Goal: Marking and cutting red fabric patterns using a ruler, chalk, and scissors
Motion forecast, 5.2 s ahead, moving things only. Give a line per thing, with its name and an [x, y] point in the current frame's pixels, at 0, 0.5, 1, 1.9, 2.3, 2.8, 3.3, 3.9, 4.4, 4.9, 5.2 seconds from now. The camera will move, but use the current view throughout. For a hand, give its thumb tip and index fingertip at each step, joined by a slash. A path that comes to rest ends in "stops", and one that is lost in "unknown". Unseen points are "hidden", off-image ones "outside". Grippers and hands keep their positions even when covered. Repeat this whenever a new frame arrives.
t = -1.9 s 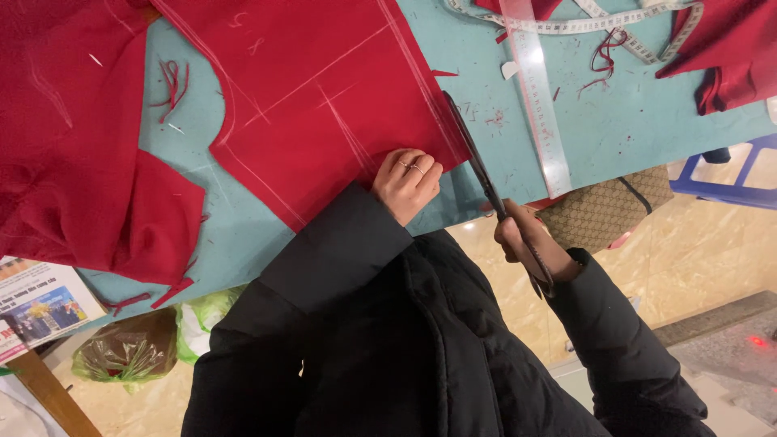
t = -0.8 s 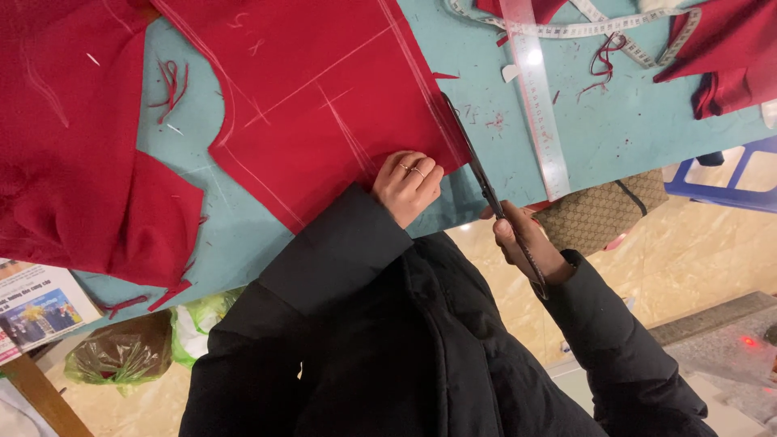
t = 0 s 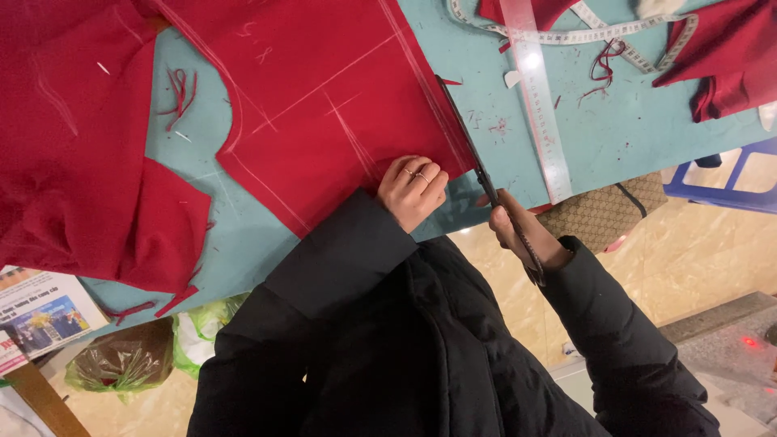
large black-handled tailor's scissors: [484, 181] [485, 180] [481, 169] [475, 154] [475, 154] [474, 149] [502, 155] [522, 230] [567, 174] [578, 117] [600, 100]
thin red fabric strip: hidden hidden hidden hidden hidden hidden [440, 57] [429, 46] [426, 49] [423, 51] [461, 8]
left hand: [428, 176]/[438, 181] [426, 175]/[436, 182] [427, 174]/[439, 179] [429, 178]/[440, 180] [430, 177]/[439, 179] [425, 177]/[439, 179] [439, 177]/[444, 176] [437, 89]/[446, 91] unknown
right hand: [496, 206]/[481, 212] [501, 199]/[483, 210] [492, 191]/[467, 182] [484, 177]/[474, 191] [480, 174]/[481, 193] [479, 176]/[476, 193] [514, 178]/[488, 187] [548, 260]/[508, 255] [565, 210]/[556, 203] [571, 160]/[587, 154] [584, 141]/[613, 129]

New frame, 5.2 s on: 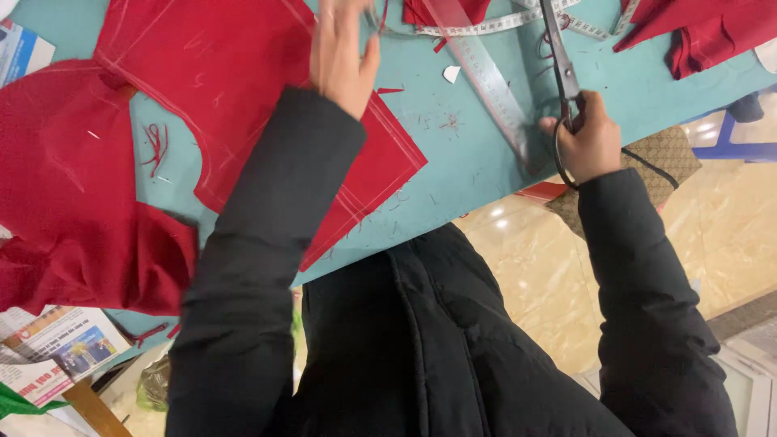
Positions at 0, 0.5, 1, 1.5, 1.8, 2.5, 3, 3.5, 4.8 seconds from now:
large black-handled tailor's scissors: [566, 75] [556, 56] stops
chalk-marked red fabric pattern piece: [249, 87] [268, 104] [268, 122] [265, 130] [257, 123] [253, 127] [270, 153] [280, 150] [276, 150]
thin red fabric strip: [382, 18] [377, 44] stops
left hand: [376, 47]/[376, 25] [361, 148]/[372, 141] [388, 225]/[390, 215] [228, 192]/[182, 177] [230, 189]/[188, 175] [246, 198]/[233, 202] [283, 218]/[244, 202] [425, 223]/[412, 196] [421, 216]/[392, 185]
right hand: [545, 120]/[575, 103] [546, 109]/[576, 63] [509, 116]/[535, 81] [332, 41]/[313, 20] [310, 15]/outside [405, 171]/[423, 179] [489, 172]/[507, 148] [497, 154]/[520, 121] [506, 149]/[523, 122]

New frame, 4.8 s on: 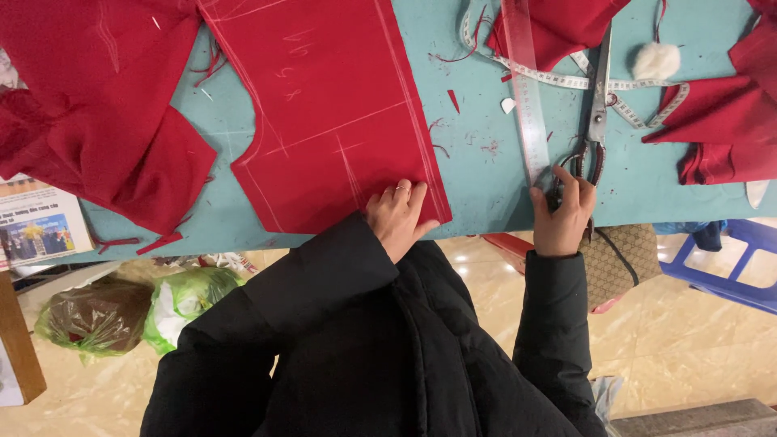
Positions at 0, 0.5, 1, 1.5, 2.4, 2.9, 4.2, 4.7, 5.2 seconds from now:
long clear plastic ruler: [526, 91] [524, 87] [529, 50] [403, 118] [403, 129] [408, 140] [400, 128] [403, 130] [409, 135]
chalk-marked red fabric pattern piece: [330, 112] [332, 109] [356, 124] stops
left hand: [436, 223]/[423, 184] [441, 240]/[447, 219] [417, 198]/[413, 177] [363, 115]/[337, 52] [389, 97]/[368, 18] [393, 96]/[373, 18] [386, 99]/[367, 16] stops
right hand: [530, 191]/[554, 172] [524, 188]/[553, 172] [537, 160]/[548, 166] [472, 294]/[469, 301] [468, 297]/[470, 304] [464, 297]/[464, 305] [461, 298]/[460, 296] [462, 307]/[462, 304] [463, 308]/[463, 303]

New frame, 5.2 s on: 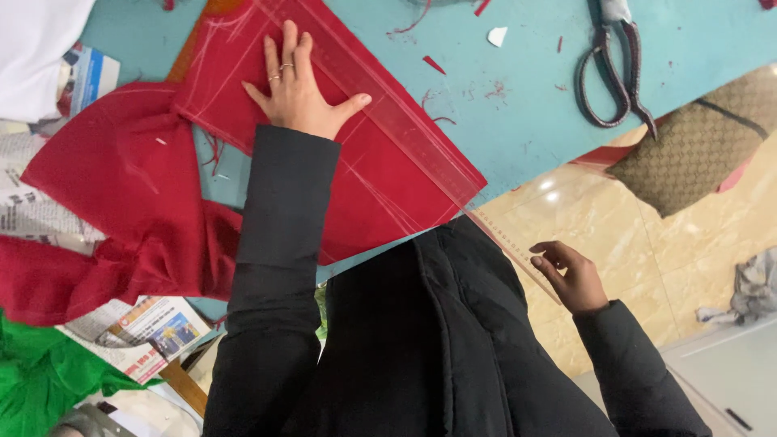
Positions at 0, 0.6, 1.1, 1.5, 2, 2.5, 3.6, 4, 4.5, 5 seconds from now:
long clear plastic ruler: [401, 119] [409, 122] [404, 125] [400, 130] [385, 131] [372, 109] [400, 132] [400, 137] [408, 99] outside
white tailor's chalk: [497, 36] [497, 36] [497, 36] [497, 36] [371, 33] outside [444, 137] [487, 179] [559, 88] outside
left hand: [368, 100]/[305, 34] [374, 97]/[307, 34] [374, 101]/[306, 34] [370, 105]/[304, 39] [373, 104]/[312, 38] [373, 108]/[312, 40] [385, 99]/[319, 46] [385, 100]/[320, 48] [357, 92]/[320, 79] [330, 79]/[312, 70]
right hand: [534, 260]/[533, 254] [533, 260]/[530, 259] [538, 240]/[538, 228] [505, 51]/[503, 31] [371, 28]/[370, 18] outside [396, 91]/[395, 93] [485, 180]/[485, 180] [534, 202]/[534, 210] outside

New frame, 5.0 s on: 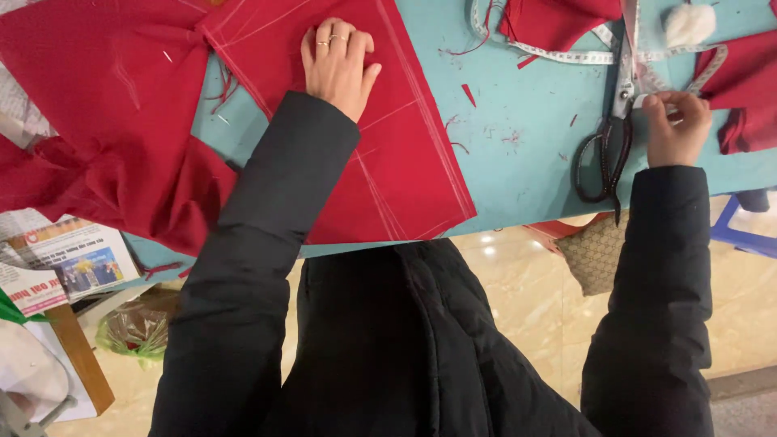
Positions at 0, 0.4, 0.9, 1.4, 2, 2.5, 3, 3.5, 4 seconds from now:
large black-handled tailor's scissors: [623, 97] [623, 97] [623, 97] [622, 98] [608, 187] [647, 265] [579, 247] [540, 237] [495, 241]
long clear plastic ruler: [643, 61] [662, 120] stops
left hand: [373, 66]/[364, 49] [378, 63]/[367, 32] unknown
right hand: [652, 99]/[657, 96] [597, 155]/[622, 139] [589, 180]/[621, 153] [601, 173]/[624, 147] [581, 252]/[615, 229] [563, 278]/[607, 256] [533, 272]/[547, 249] [539, 285]/[520, 245] [528, 297]/[496, 250]

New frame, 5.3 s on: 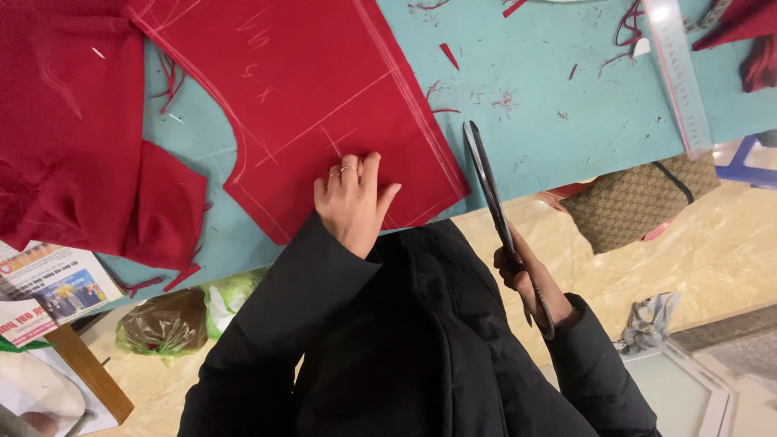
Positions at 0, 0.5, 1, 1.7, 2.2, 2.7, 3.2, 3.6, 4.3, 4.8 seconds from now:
large black-handled tailor's scissors: [501, 225] [502, 223] [498, 224] [471, 202] [472, 203] [472, 202] [463, 187] [464, 185] [450, 161] [455, 162]
left hand: [401, 183]/[374, 157] [462, 198]/[454, 184] [450, 182]/[448, 183] [443, 187]/[446, 185] [441, 188]/[445, 185] [440, 186]/[444, 184] [434, 186]/[438, 189] [432, 187]/[435, 188] [427, 188]/[428, 192] [421, 189]/[425, 192]
right hand: [522, 274]/[505, 222] [526, 276]/[504, 224] [522, 278]/[501, 225] [490, 253]/[476, 200] [486, 246]/[476, 203] [486, 241]/[473, 201] [473, 222]/[459, 207] [473, 216]/[462, 216] [457, 196]/[446, 191] [462, 195]/[457, 206]

